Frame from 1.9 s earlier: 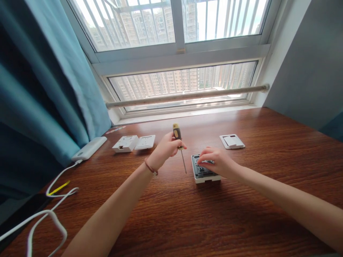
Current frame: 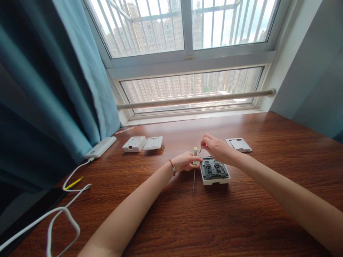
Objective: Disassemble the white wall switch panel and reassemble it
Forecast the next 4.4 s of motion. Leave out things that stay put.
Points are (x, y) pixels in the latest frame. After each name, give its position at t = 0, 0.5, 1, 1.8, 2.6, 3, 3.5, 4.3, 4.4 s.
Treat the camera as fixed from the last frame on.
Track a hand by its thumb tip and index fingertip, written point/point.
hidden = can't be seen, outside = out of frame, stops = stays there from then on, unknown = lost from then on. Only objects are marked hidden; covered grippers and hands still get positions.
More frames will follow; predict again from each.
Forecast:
yellow and grey screwdriver: (195, 165) (194, 169) (194, 168) (211, 142) (210, 143) (209, 145) (214, 142) stops
dark grey switch mechanism: (214, 168) (214, 168) (214, 168) (223, 167) (223, 167) (224, 167) (223, 166) stops
left hand: (204, 161)/(201, 163) (203, 161)/(201, 164) (203, 160)/(200, 165) (216, 147)/(213, 142) (217, 150)/(212, 145) (219, 150)/(213, 142) (222, 148)/(220, 143) stops

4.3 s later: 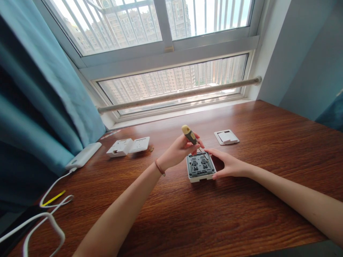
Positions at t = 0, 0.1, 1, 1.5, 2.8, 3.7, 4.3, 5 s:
yellow and grey screwdriver: (193, 140) (193, 139) (194, 139) (199, 144) (198, 140) (197, 142) (198, 140) (201, 139)
left hand: (202, 146)/(201, 140) (203, 146)/(201, 140) (198, 144)/(200, 134) (208, 150)/(203, 144) (208, 144)/(202, 142) (210, 148)/(202, 139) (208, 147)/(205, 141) (206, 145)/(210, 135)

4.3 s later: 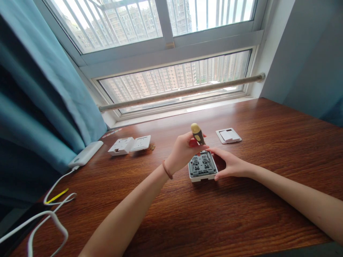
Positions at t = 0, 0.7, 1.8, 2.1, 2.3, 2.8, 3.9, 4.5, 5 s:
yellow and grey screwdriver: (200, 139) (202, 138) (203, 138) (207, 139) (202, 142) (199, 138) (199, 140) (196, 142) (200, 138)
left hand: (209, 146)/(207, 140) (208, 144)/(211, 133) (210, 144)/(211, 137) (213, 147)/(215, 143) (214, 149)/(209, 145) (210, 145)/(207, 131) (211, 146)/(204, 140) stops

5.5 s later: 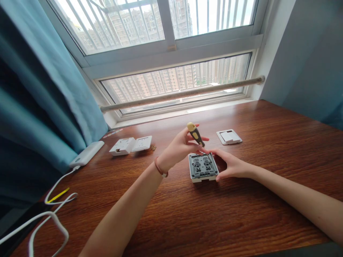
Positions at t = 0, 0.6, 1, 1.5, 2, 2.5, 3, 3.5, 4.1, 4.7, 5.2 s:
yellow and grey screwdriver: (199, 140) (203, 140) (197, 143) (199, 137) (196, 138) (183, 150) (184, 153) (185, 153) (160, 178) (155, 177) (173, 182)
dark grey switch mechanism: (203, 165) (203, 165) (203, 165) (203, 165) (203, 165) (202, 165) (202, 166) (202, 166) (197, 169) stops
small metal screw: hidden hidden hidden hidden hidden hidden hidden (209, 158) (179, 144) (155, 146) hidden
left hand: (207, 147)/(201, 126) (209, 148)/(207, 129) (211, 147)/(205, 134) (207, 143)/(203, 135) (207, 141)/(204, 136) (195, 152)/(187, 151) (195, 159)/(187, 157) (196, 160)/(188, 158) (172, 168)/(171, 168) (165, 167)/(164, 168) (185, 185)/(187, 185)
right hand: (217, 182)/(206, 153) (217, 182)/(206, 153) (217, 182)/(206, 154) (217, 182)/(206, 153) (217, 182)/(205, 152) (212, 162)/(210, 160) (210, 160)/(210, 162) (211, 155)/(212, 158) (179, 141)/(180, 142) (153, 141)/(155, 141) (166, 168)/(173, 176)

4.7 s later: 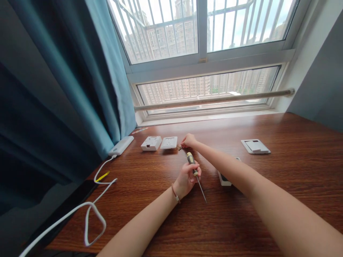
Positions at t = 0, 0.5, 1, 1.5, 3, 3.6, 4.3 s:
yellow and grey screwdriver: (195, 171) (222, 177) (259, 155) (254, 157) (262, 151) stops
dark grey switch mechanism: (241, 168) (241, 168) (238, 166) (237, 166) (235, 170) (236, 166) (248, 147)
white switch back box: (225, 180) (225, 180) (232, 183) (233, 184) (231, 188) (231, 186) (228, 174)
left hand: (199, 165)/(197, 166) (225, 183)/(223, 183) (232, 184)/(223, 155) (231, 184)/(224, 157) unknown
right hand: (180, 141)/(180, 141) (205, 165)/(209, 173) (247, 152)/(247, 153) (246, 155)/(246, 154) (249, 190)/(236, 159) (249, 184)/(238, 152) (257, 163)/(251, 138)

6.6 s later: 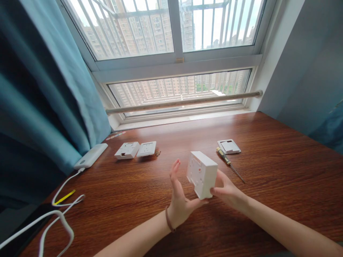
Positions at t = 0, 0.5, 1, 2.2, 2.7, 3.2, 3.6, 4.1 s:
white switch back box: (202, 173) (205, 175) (138, 162) (121, 169) stops
left hand: (208, 200)/(179, 166) (206, 196)/(190, 166) (144, 171)/(119, 164) (126, 164)/(105, 159) unknown
right hand: (213, 192)/(201, 166) (209, 195)/(201, 173) (218, 172)/(212, 156) (219, 170)/(212, 159) (222, 168)/(215, 157) (225, 154)/(221, 146) (231, 149)/(228, 140) (229, 152)/(226, 141)

